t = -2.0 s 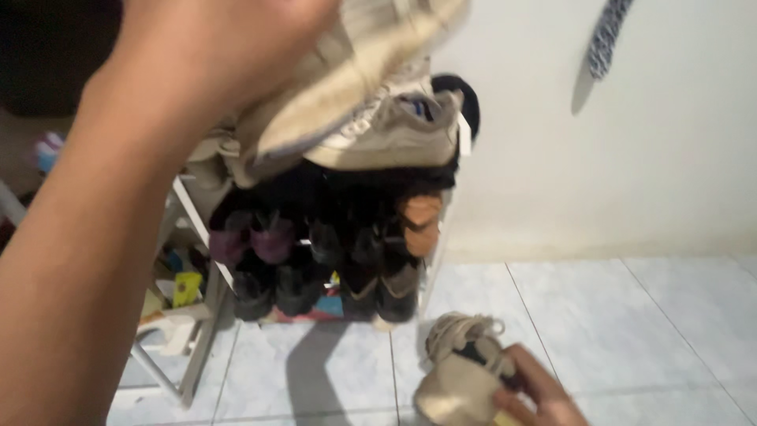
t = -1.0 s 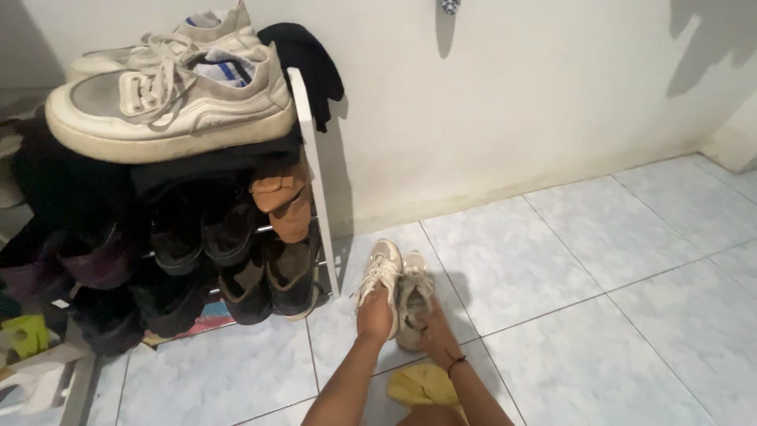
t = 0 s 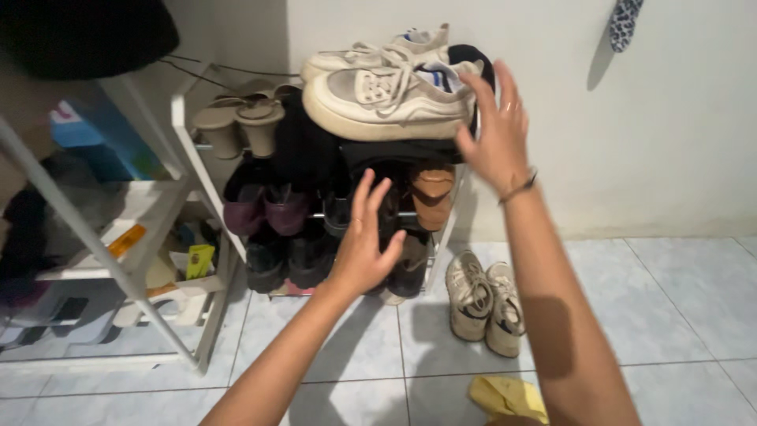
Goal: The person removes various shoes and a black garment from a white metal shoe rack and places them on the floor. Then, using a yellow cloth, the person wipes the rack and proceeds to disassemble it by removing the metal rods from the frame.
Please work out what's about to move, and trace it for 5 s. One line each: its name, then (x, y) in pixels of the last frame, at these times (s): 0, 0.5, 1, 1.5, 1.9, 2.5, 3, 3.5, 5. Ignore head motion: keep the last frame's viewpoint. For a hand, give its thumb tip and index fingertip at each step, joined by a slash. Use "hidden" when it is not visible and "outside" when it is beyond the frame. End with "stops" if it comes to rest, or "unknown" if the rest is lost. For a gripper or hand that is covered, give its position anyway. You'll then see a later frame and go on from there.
white platform sneaker: (390, 101) (387, 134) (327, 271) (314, 326) (326, 343) (351, 375) (351, 377) (382, 367) (540, 356)
white platform sneaker: (378, 57) (378, 57) (378, 57) (376, 61) (446, 85) (397, 352) (381, 352) (416, 379) (579, 367)
left hand: (403, 235)/(384, 181) (367, 262)/(338, 209) (346, 294)/(346, 275) (316, 347)/(313, 330) (325, 360)/(328, 347) (338, 382)/(339, 374) (339, 399)/(324, 371) (346, 382)/(346, 357) (411, 354)/(407, 332)
right hand: (461, 131)/(470, 88) (429, 146)/(453, 133) (397, 238)/(405, 229) (413, 74)/(420, 36) (488, 131)/(510, 114) (406, 368)/(415, 360) (365, 409)/(384, 385) (419, 372)/(425, 365) (515, 325)/(522, 314)

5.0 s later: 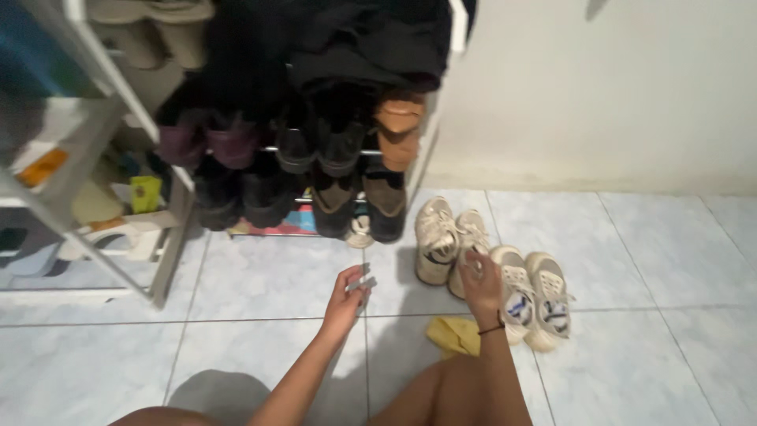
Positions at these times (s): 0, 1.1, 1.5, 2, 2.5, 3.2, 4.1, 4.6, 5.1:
black garment: (331, 47) outside outside outside outside (283, 222) (331, 324) (350, 315) (351, 317)
thin wire hanger: hidden hidden hidden hidden hidden (169, 353) (177, 308) (302, 331) (330, 335)
left hand: (361, 290)/(359, 269) (269, 279)/(260, 253) (137, 17)/outside outside unknown
right hand: (465, 264)/(473, 253) outside outside outside outside (331, 243)/(327, 224) (339, 319)/(333, 318) (416, 154)/(420, 152) (489, 283)/(488, 270)

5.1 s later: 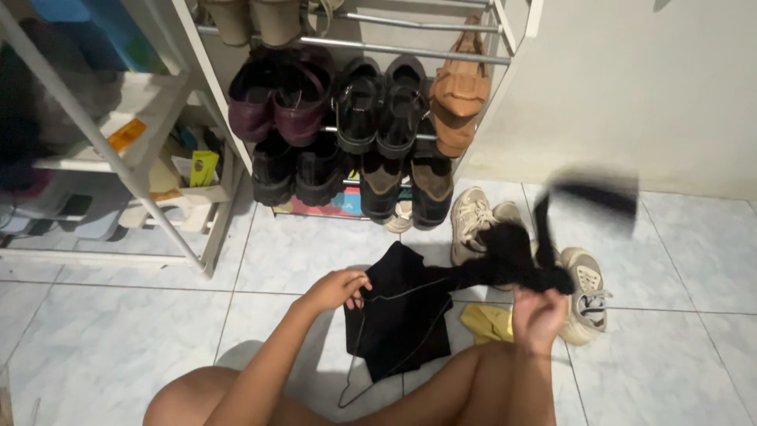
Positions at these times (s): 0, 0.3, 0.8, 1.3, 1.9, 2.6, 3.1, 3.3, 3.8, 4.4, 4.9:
black garment: (402, 310) (401, 315) (394, 318) (388, 310) (274, 298) (86, 425) (105, 390) stops
thin wire hanger: (390, 325) (389, 301) (339, 314) (335, 312) (207, 264) hidden hidden hidden hidden hidden hidden
taupe block-heel shoe: (231, 19) (231, 19) (231, 19) (231, 19) (231, 19) (231, 19) (231, 19) (231, 19) outside (212, 7) (403, 282)
taupe block-heel shoe: (282, 20) (282, 20) (282, 20) (282, 20) (282, 20) (282, 20) (282, 20) (282, 20) outside (355, 3) (471, 302)
left hand: (364, 278)/(367, 288) (368, 269)/(367, 274) (374, 266)/(373, 263) (364, 295)/(344, 270) (170, 305)/(186, 272) outside (91, 414)/(68, 395) (128, 320)/(97, 274) (237, 6)/outside outside (414, 308)/(388, 280)
right hand: (548, 288)/(548, 275) (448, 341)/(444, 327) (400, 327)/(407, 284) (402, 317)/(436, 276) (302, 297)/(305, 251) (114, 387)/(76, 363) (182, 177)/(170, 173) (228, 38)/outside (249, 17)/outside outside (479, 309)/(486, 286)

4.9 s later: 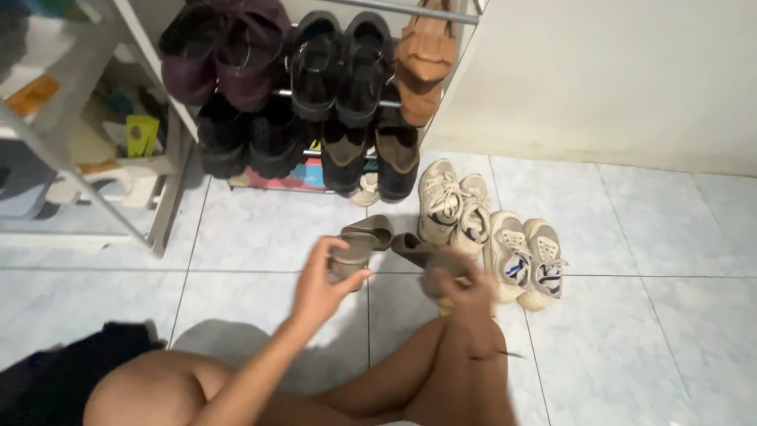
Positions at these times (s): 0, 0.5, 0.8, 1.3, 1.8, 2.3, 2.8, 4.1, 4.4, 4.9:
taupe block-heel shoe: (361, 246) (368, 251) (364, 248) (378, 244) (378, 244) (378, 244) hidden (370, 244) (369, 251) (377, 252)
taupe block-heel shoe: (428, 262) (399, 263) (397, 257) (404, 263) (404, 263) (404, 263) (404, 263) (404, 263) (411, 262) (417, 261)
tan pointed shoe: (428, 45) (428, 45) (428, 45) (428, 45) (430, 40) (434, 65) (424, 193) (470, 201) stops
tan pointed shoe: (420, 101) (420, 101) (420, 101) (420, 101) (428, 101) (425, 143) (434, 268) (491, 232) stops
left hand: (373, 271)/(346, 244) (371, 287)/(356, 267) (368, 298)/(357, 275) (400, 144)/(397, 113) (449, 99)/(444, 30) (432, 120)/(440, 75) (428, 256)/(440, 237) (372, 276)/(378, 251) (370, 293)/(369, 262) (376, 304)/(388, 270)
right hand: (436, 268)/(443, 245) (377, 300)/(385, 283) (373, 303)/(381, 281) (400, 127)/(447, 86) (403, 96)/(450, 76) (403, 141)/(446, 113) (422, 287)/(461, 253) (437, 257)/(439, 254) (367, 293)/(384, 269) (381, 300)/(382, 270)

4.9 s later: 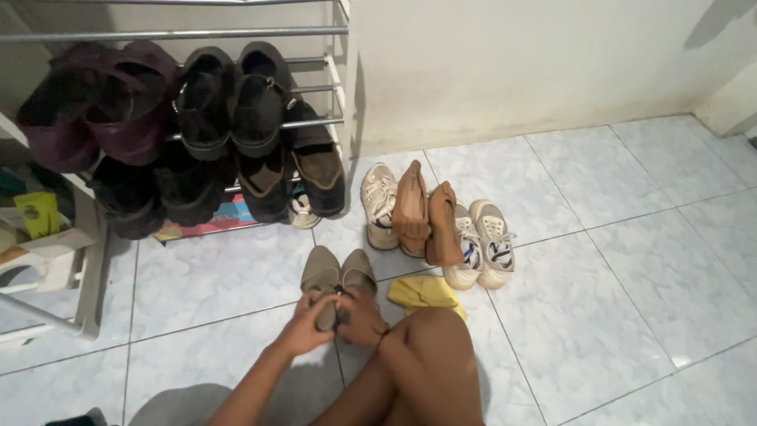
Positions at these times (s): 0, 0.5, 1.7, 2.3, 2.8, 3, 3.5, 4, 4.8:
taupe block-heel shoe: (321, 282) (432, 233) (426, 219) (426, 219) hidden hidden hidden hidden hidden
taupe block-heel shoe: (357, 282) (472, 239) (460, 209) stops
black Mary Jane shoe: (205, 102) (205, 102) (179, 100) (223, 188) (408, 184) (410, 195) (405, 199) stops
black Mary Jane shoe: (259, 98) (259, 98) (228, 90) (299, 185) (453, 186) (448, 201) (437, 208) stops
purple strap shoe: (62, 112) (62, 112) (62, 112) (62, 112) (62, 112) (62, 112) (62, 112) (34, 121) (138, 228)
purple strap shoe: (130, 103) (130, 103) (130, 103) (130, 103) (130, 103) (130, 103) (130, 103) (105, 113) (267, 231)
left hand: (332, 335)/(338, 296) (431, 291)/(442, 250) (205, 156)/(149, 104) (229, 263)/(196, 231) (417, 224)/(411, 200) (416, 233)/(418, 203) (329, 243)/(323, 215) (58, 179)/outside (162, 330)/(72, 315)
right hand: (339, 329)/(333, 298) (489, 276)/(479, 255) (207, 146)/(225, 86) (307, 267)/(330, 219) (436, 233)/(456, 206) (432, 244)/(446, 215) (397, 223)/(406, 201) (86, 186)/(75, 115) (282, 318)/(304, 274)

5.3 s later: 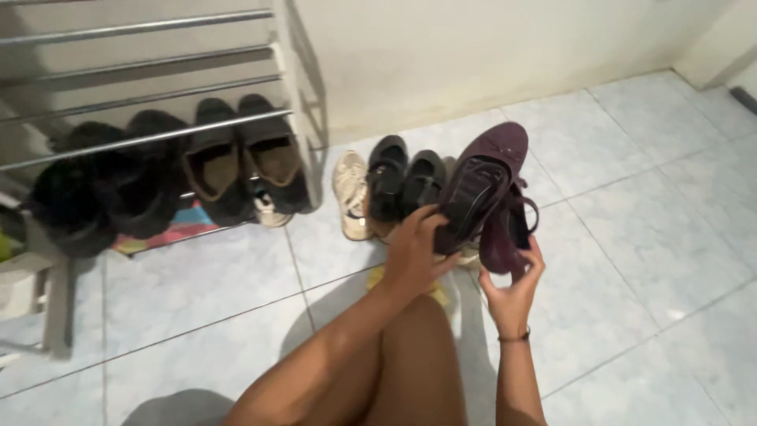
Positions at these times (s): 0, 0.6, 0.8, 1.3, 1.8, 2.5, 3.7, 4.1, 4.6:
purple strap shoe: (479, 189) (466, 199) stops
purple strap shoe: (506, 231) (478, 233) stops
black loafer with brown lining: (214, 162) (214, 162) (214, 162) (214, 162) (190, 160) (292, 239) (523, 308) (489, 312) hidden
black loafer with brown lining: (272, 155) (272, 155) (272, 155) (272, 155) (266, 156) (386, 230) (554, 339) (530, 334) hidden
chunky black shoe: (71, 195) (71, 195) (71, 195) (71, 195) (71, 195) (71, 195) (71, 195) (71, 195) (56, 169)
chunky black shoe: (142, 178) (142, 178) (142, 178) (142, 178) (142, 178) (142, 178) (142, 178) (142, 178) (142, 157)
left hand: (454, 256)/(439, 219) (456, 256)/(457, 215) (442, 259)/(447, 222) (247, 222)/(213, 188) (233, 205)/(204, 194) (314, 306)/(280, 289) (505, 365)/(508, 343) (402, 288)/(395, 264) (68, 210)/(25, 184)
right hand: (479, 268)/(517, 250) (466, 262)/(490, 237) (476, 266)/(503, 249) (300, 219)/(305, 180) (274, 193)/(295, 187) (412, 294)/(424, 294) (516, 374)/(533, 372) (425, 273)/(447, 253) (106, 205)/(109, 163)

